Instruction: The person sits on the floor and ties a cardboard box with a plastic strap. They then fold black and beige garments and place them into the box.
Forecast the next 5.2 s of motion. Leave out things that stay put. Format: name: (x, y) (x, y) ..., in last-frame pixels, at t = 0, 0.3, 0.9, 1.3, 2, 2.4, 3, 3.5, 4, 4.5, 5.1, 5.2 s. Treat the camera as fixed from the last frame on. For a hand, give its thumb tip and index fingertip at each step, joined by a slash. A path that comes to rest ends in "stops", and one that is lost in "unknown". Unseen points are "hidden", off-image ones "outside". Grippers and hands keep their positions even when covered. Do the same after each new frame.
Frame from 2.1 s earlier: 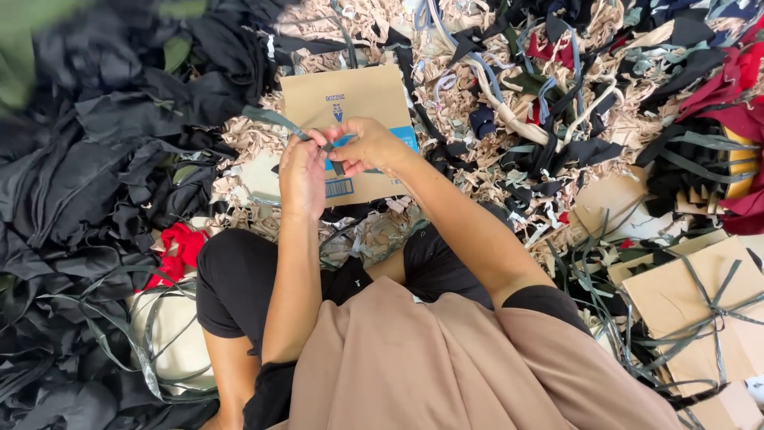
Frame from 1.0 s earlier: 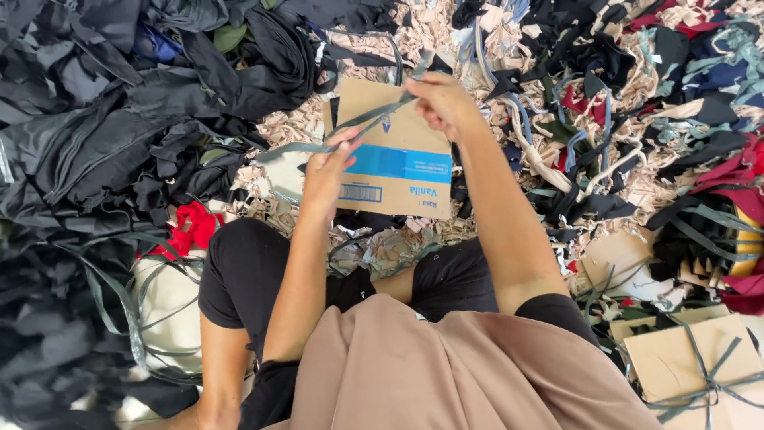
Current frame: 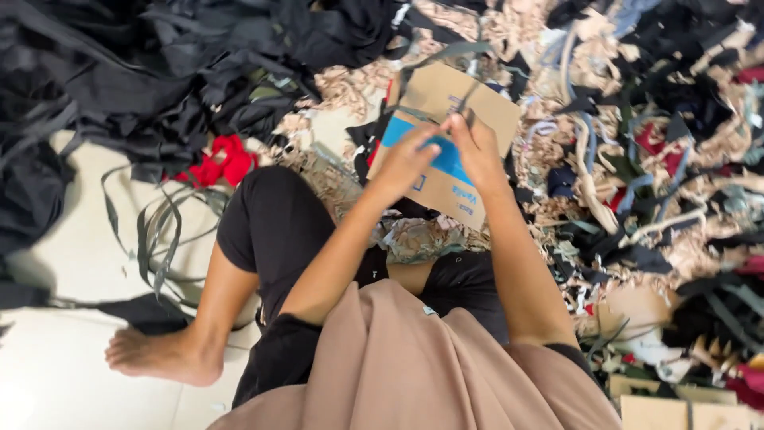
cardboard and fabric bundle with blue Vanila label: (446, 143) (452, 143) (464, 138) (458, 133) (452, 137) (450, 137) (436, 143) (429, 145) (420, 145) (440, 140) (444, 141) (449, 147)
grey plastic strap (tied along the blue stripe): (449, 121) (460, 130) (445, 128) (441, 136) (434, 133) (435, 132) (428, 135) (425, 135) (417, 136) (449, 132) (451, 135) (461, 141)
black-handled scissors: hidden hidden hidden hidden hidden (505, 201) (682, 298) outside outside (738, 313) (699, 284) (642, 291)
left hand: (440, 147)/(442, 128) (461, 153)/(463, 133) (447, 154)/(450, 156) (442, 140)/(434, 149) (436, 136)/(426, 144) (438, 139)/(434, 144) (432, 138)/(426, 140) (428, 137)/(422, 143) (420, 140)/(415, 143) (448, 140)/(446, 137) (455, 144)/(462, 131) (458, 149)/(464, 143)
right hand: (454, 116)/(441, 126) (453, 137)/(452, 149) (459, 142)/(451, 124) (499, 163)/(492, 145) (534, 243)/(529, 238) (485, 218)/(482, 221) (679, 325)/(675, 318) outside outside (735, 338)/(729, 337) (679, 306)/(677, 300) (632, 300)/(634, 300)

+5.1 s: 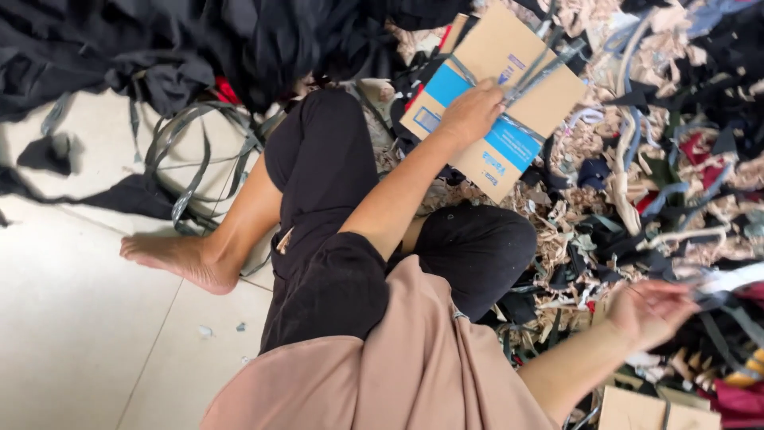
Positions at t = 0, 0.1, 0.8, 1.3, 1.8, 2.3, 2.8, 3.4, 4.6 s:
cardboard and fabric bundle with blue Vanila label: (493, 103) (496, 110) (490, 118) (499, 117) (491, 115) (487, 121) (488, 128) (490, 120) (494, 131)
grey plastic strap (tied along the blue stripe): (501, 98) (511, 106) (494, 115) (499, 113) (492, 109) (495, 112) (496, 125) (515, 126) (511, 113)
black-handled scissors: (719, 284) (656, 285) hidden hidden hidden hidden hidden hidden hidden
left hand: (504, 107)/(512, 95) (507, 113)/(512, 109) (496, 119)/(476, 129) (506, 114)/(497, 130) (494, 122)/(498, 125) (501, 122)/(485, 142) (494, 141)/(470, 161) (492, 154)/(475, 169) (500, 129)/(496, 132)
right hand: (694, 303)/(693, 297) (644, 293)/(646, 293) (495, 117)/(499, 123) (512, 95)/(518, 108) (509, 87)/(512, 105) (522, 87)/(518, 106) (546, 91)/(533, 104) (559, 86)/(557, 98) (514, 103)/(515, 119)

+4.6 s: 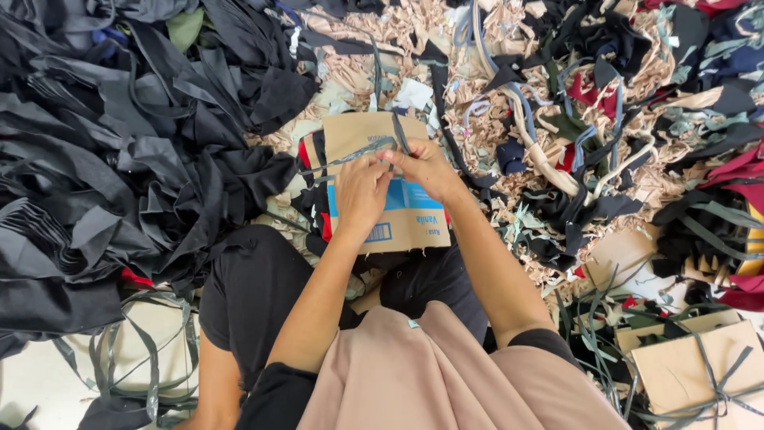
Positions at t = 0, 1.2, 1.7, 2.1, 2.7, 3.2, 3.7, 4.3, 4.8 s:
cardboard and fabric bundle with blue Vanila label: (384, 182) (380, 184) (380, 184) (380, 184) (371, 190) (369, 188) (376, 193) (357, 161) (351, 158)
grey plastic strap (tied along the blue stripe): (389, 159) (388, 177) (380, 183) (386, 187) (373, 181) (373, 192) stops
grey plastic strap (tied across the blue stripe): (377, 81) (377, 81) (377, 81) (377, 81) (377, 81) (344, 91) (355, 148) (321, 166) (322, 160)
left hand: (390, 174)/(389, 177) (384, 176)/(387, 180) (388, 183)/(379, 179) (384, 188)/(379, 185) (359, 198)/(357, 197) (335, 161)/(325, 149) (350, 144)/(356, 137) (311, 158)/(307, 151) (304, 156)/(305, 151)
right hand: (384, 153)/(393, 165) (394, 176)/(395, 181) (385, 164)/(388, 174) (404, 166)/(400, 157) (411, 99)/(408, 95) (344, 104)/(357, 109) (420, 242)/(410, 258) (425, 156)/(425, 150) (425, 220)/(440, 214)

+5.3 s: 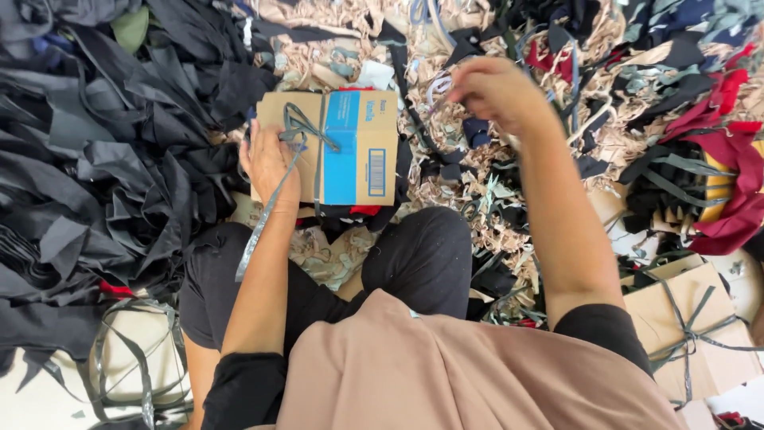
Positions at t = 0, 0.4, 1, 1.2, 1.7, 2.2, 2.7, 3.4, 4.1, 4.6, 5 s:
grey plastic strap (tied across the blue stripe): (297, 148) (303, 169) (318, 156) (318, 153) (327, 157) (324, 150) (313, 153) (317, 154) stops
small black fabric scrap: hidden hidden (309, 123) (319, 132) (342, 153) (347, 159) hidden hidden hidden hidden hidden
left hand: (278, 147)/(286, 133) (321, 158)/(318, 148) (329, 147)/(337, 174) (328, 146)/(336, 167) (335, 161)/(338, 160) (326, 146)/(336, 164) (320, 145)/(327, 168) (319, 148)/(325, 168) (317, 143)/(331, 159) (309, 142)/(310, 150) (313, 147)/(308, 154)
right hand: (454, 89)/(449, 94) (305, 148)/(301, 156) (301, 32)/(307, 42) (343, 163)/(304, 130) (375, 124)/(369, 117) (339, 167)/(338, 153) (463, 150)/(482, 122) (343, 168)/(340, 160) (347, 154)/(337, 149) (397, 136)/(390, 133) (383, 161)/(372, 153)

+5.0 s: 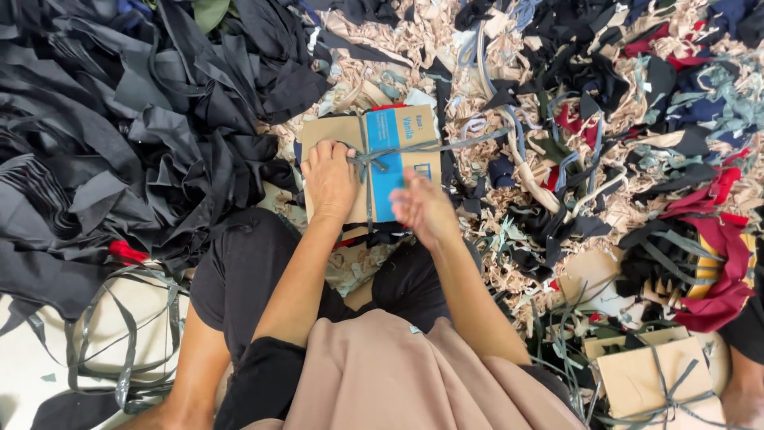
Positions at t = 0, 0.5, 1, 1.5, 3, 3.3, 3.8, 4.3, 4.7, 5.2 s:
cardboard and fabric bundle with blue Vanila label: (371, 165) (372, 166) (389, 156) (403, 154) (392, 159) (392, 159) (392, 159) (392, 159) (399, 155) (400, 158)
grey plastic strap (tied across the blue stripe): (361, 158) (372, 160) (386, 171) (363, 165) (378, 160) (380, 163) (379, 158) (384, 155) (409, 154) (415, 150)
left hand: (353, 153)/(346, 159) (361, 162)/(353, 171) (363, 172)/(361, 188) (361, 185)/(366, 202) (367, 161)/(364, 169) (380, 167)/(384, 163) (373, 155)/(380, 164) (366, 147)/(370, 152) (392, 148)/(395, 156) (405, 177)/(411, 185)
right hand: (418, 179)/(407, 169) (418, 125)/(429, 127) (449, 96)/(451, 101) (372, 153)/(374, 148) (383, 160)/(388, 159) (384, 165)/(385, 165) (379, 164)/(380, 162) (418, 143)/(411, 135) (442, 116)/(444, 131) (441, 109)/(440, 120)

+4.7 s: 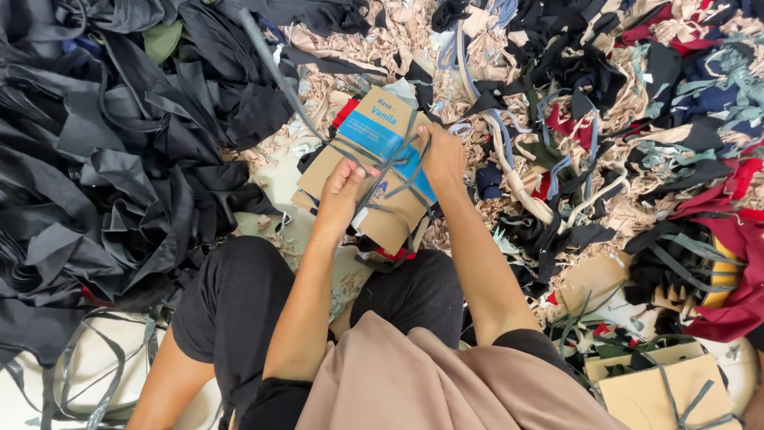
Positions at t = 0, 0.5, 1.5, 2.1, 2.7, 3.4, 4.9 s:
grey plastic strap (tied across the blue stripe): (384, 171) (394, 165) (376, 180) (389, 191) (378, 186) (378, 184) (384, 183)
left hand: (362, 169)/(365, 177) (378, 198)/(386, 205) (353, 191)/(355, 211) (370, 202)/(370, 213) (360, 191)/(360, 176) (370, 177)/(379, 183) (369, 191)/(370, 197)
right hand: (420, 127)/(425, 143) (423, 118)/(424, 129) (428, 119)/(418, 130) (418, 152)/(412, 147) (377, 192)/(380, 191) (382, 185)/(378, 177) (397, 173)/(392, 165)

